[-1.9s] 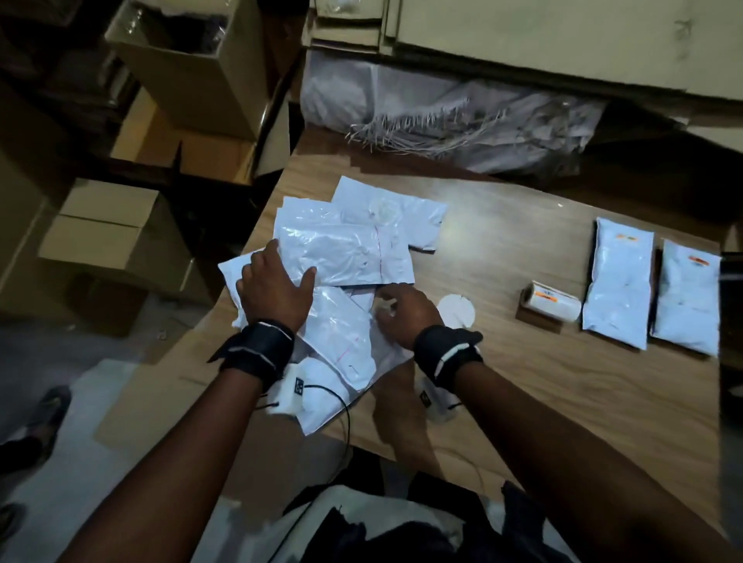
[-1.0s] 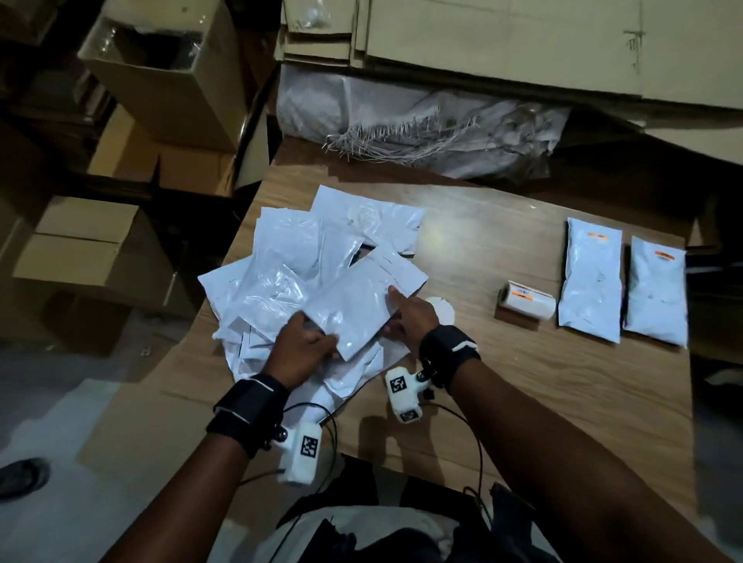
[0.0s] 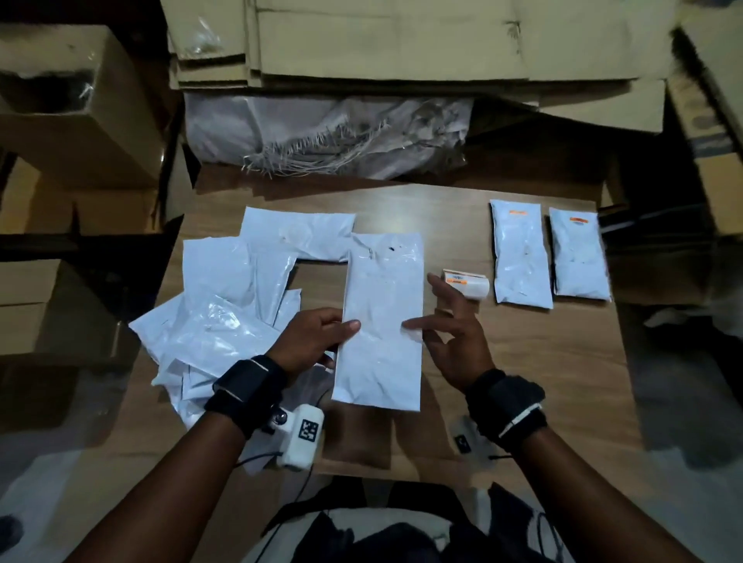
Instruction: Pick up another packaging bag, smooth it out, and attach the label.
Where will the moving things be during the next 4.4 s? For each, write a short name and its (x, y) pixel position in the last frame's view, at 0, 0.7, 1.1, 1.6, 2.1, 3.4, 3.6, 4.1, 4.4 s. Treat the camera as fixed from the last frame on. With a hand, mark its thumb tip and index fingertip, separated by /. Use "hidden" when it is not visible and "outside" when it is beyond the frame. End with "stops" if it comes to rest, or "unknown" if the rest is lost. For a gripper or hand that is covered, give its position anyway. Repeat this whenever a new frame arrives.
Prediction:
white plastic packaging bag: (382, 322) (404, 367) (405, 377) (403, 384) stops
roll of orange and white labels: (466, 284) (466, 284) (466, 284) (466, 284) (466, 284) (450, 281) (459, 284) (470, 299) (470, 299)
small orange and white label: hidden hidden hidden hidden hidden (450, 277) (458, 271) (468, 287) (450, 298)
left hand: (359, 324)/(353, 340) (407, 325)/(423, 307) (390, 414)/(392, 347) (391, 422)/(397, 336) (398, 420)/(399, 332) (450, 283)/(442, 279) (453, 292)/(443, 278) (452, 275)/(454, 290) (435, 292)/(437, 300)
right hand: (420, 326)/(409, 321) (417, 339)/(419, 333) (416, 375)/(424, 368) (401, 423)/(410, 343) (403, 403)/(410, 340) (462, 282)/(463, 279) (467, 269)/(472, 267) (492, 274)/(488, 298) (458, 287)/(467, 308)

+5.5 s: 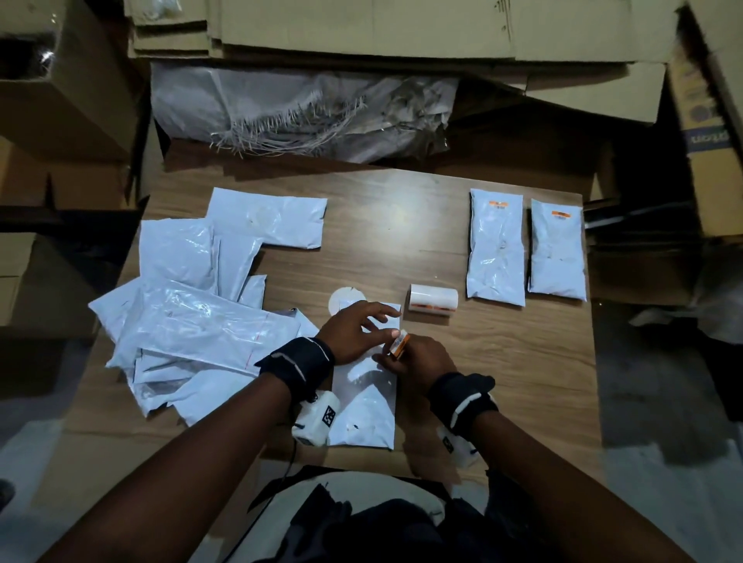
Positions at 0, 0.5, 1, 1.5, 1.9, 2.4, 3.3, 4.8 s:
white plastic packaging bag: (366, 381) (366, 381) (366, 381) (366, 381) (366, 381) (366, 381) (362, 373) (453, 327)
small orange and white label: (398, 344) (392, 330) (372, 325) (368, 319) (363, 316) (361, 317) (361, 318) (455, 264)
left hand: (401, 334)/(401, 319) (389, 322)/(392, 324) (365, 322)/(366, 322) (362, 316)/(362, 321) (351, 312)/(351, 322) (350, 312)/(350, 319) (355, 341)/(340, 306) (430, 336)/(438, 320)
right hand: (376, 355)/(390, 355) (390, 354)/(394, 350) (381, 324)/(382, 331) (379, 318)/(376, 324) (374, 316)/(371, 317) (373, 318)/(372, 322) (361, 347)/(374, 322) (483, 336)/(496, 302)

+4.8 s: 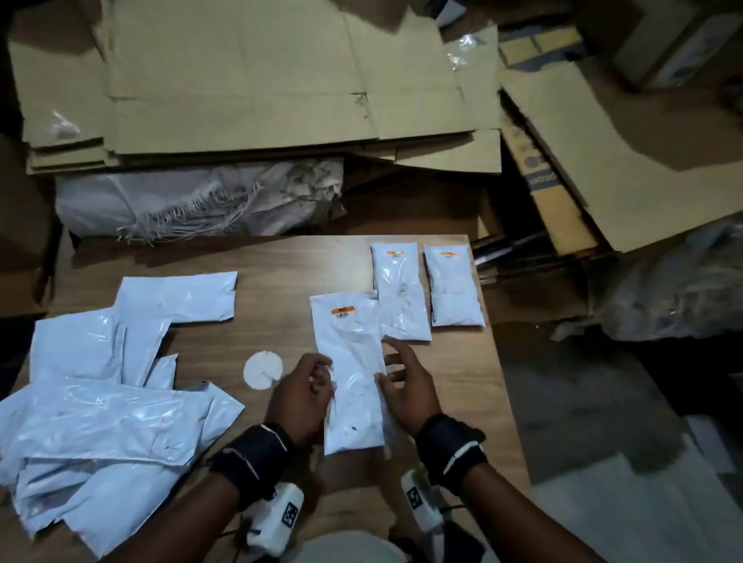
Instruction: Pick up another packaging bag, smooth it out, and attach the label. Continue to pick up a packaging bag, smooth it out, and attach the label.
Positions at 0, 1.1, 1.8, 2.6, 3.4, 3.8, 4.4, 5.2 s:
white plastic packaging bag: (352, 371) (400, 290) (399, 294) (394, 289) (400, 286) stops
white plastic packaging bag: (113, 421) (113, 421) (113, 421) (113, 421) (113, 421) (132, 412) (135, 408) (251, 390)
small orange and white label: (342, 312) (394, 246) stops
left hand: (331, 384)/(333, 367) (412, 316)/(396, 249) (398, 324)/(399, 255) (372, 303)/(364, 268) (168, 392)/(152, 363) (120, 457)/(115, 413) (119, 470)/(103, 409) (188, 413)/(210, 382)
right hand: (380, 375)/(384, 341) (404, 312)/(408, 251) (406, 327)/(412, 258) (396, 299)/(390, 259) (183, 398)/(169, 361) (147, 418)/(155, 375) (150, 405)/(156, 399) (263, 403)/(269, 399)

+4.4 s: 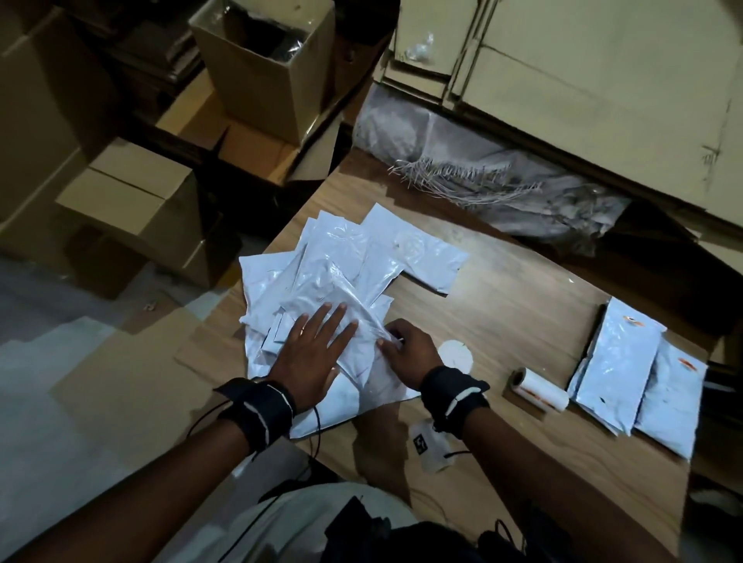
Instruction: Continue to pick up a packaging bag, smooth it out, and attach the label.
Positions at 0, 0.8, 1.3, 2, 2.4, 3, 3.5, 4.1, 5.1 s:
white plastic packaging bag: (337, 319) (444, 373) (474, 415) (457, 427) (456, 429) (457, 431) (469, 435) (474, 440) (474, 440)
roll of orange and white labels: (541, 390) (541, 390) (541, 390) (541, 390) (541, 390) (541, 390) (541, 390) (532, 378) (527, 377)
left hand: (333, 374)/(351, 321) (423, 374)/(447, 358) (428, 464)/(461, 419) (455, 472)/(467, 399) (449, 480)/(466, 382) (453, 479)/(469, 379) (468, 462)/(484, 377) (536, 378)/(533, 366) (544, 378)/(533, 368)
right hand: (380, 339)/(382, 335) (480, 406)/(485, 405) (465, 473)/(466, 456) (474, 474)/(498, 441) (450, 471)/(478, 395) (443, 467)/(475, 395) (500, 441)/(510, 404) (538, 403)/(541, 399) (546, 382)/(539, 379)

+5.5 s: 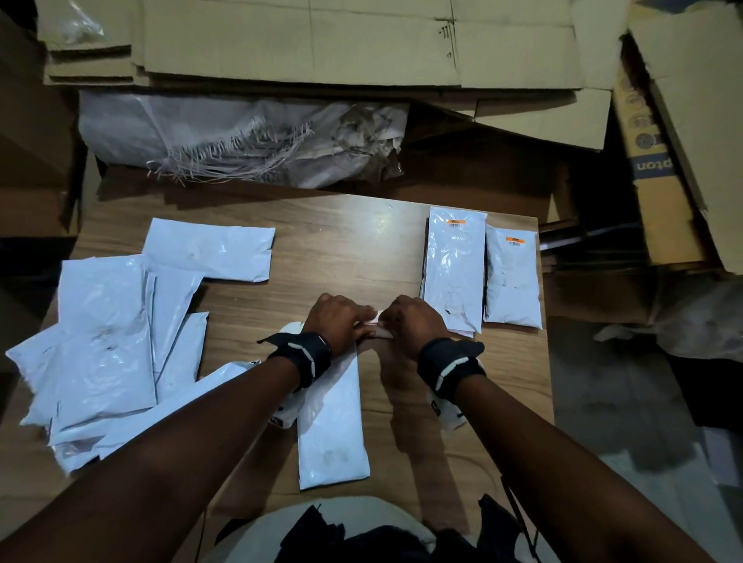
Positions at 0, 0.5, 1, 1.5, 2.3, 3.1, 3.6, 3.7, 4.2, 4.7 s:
roll of orange and white labels: (374, 324) (377, 326) (381, 328) (374, 336) (376, 358) (387, 347) (392, 349) (390, 353) (384, 349) (403, 333)
left hand: (374, 325)/(370, 317) (372, 331)/(371, 305) (370, 338)/(372, 297) (371, 343)/(373, 309) (360, 359)/(370, 320) (368, 363)/(377, 336) (386, 365)/(377, 333) (385, 369)/(376, 342) (383, 362)/(382, 336) (391, 346)/(401, 309)
right hand: (385, 320)/(380, 322) (387, 319)/(385, 320) (401, 313)/(404, 309) (386, 358)/(391, 352) (380, 375)/(390, 346) (408, 344)/(409, 335) (403, 360)/(409, 337) (403, 365)/(407, 341) (401, 358)/(401, 345) (392, 346)/(409, 329)

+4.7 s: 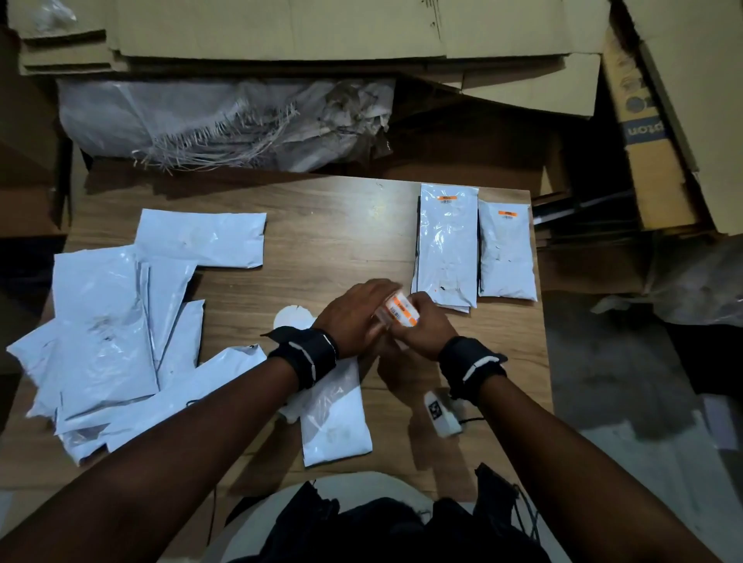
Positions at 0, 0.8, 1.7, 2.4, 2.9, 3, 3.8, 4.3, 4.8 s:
roll of orange and white labels: (398, 310) (388, 262) (389, 270) stops
small orange and white label: hidden hidden hidden hidden hidden hidden (391, 292) (411, 307) (375, 347)
left hand: (386, 323)/(395, 287) (377, 292)/(384, 249) (383, 288)/(375, 291) (378, 298)/(387, 295) (373, 294)/(382, 291) (377, 291)/(382, 290) (382, 296)/(385, 294) (382, 288)/(377, 269) (361, 348)/(359, 359)
right hand: (388, 324)/(404, 306) (375, 272)/(389, 257) (381, 299)/(391, 292) (388, 298)/(390, 292) (382, 301)/(386, 292) (380, 301)/(386, 291) (389, 298)/(390, 295) (414, 305)/(418, 314) (388, 337)/(400, 341)

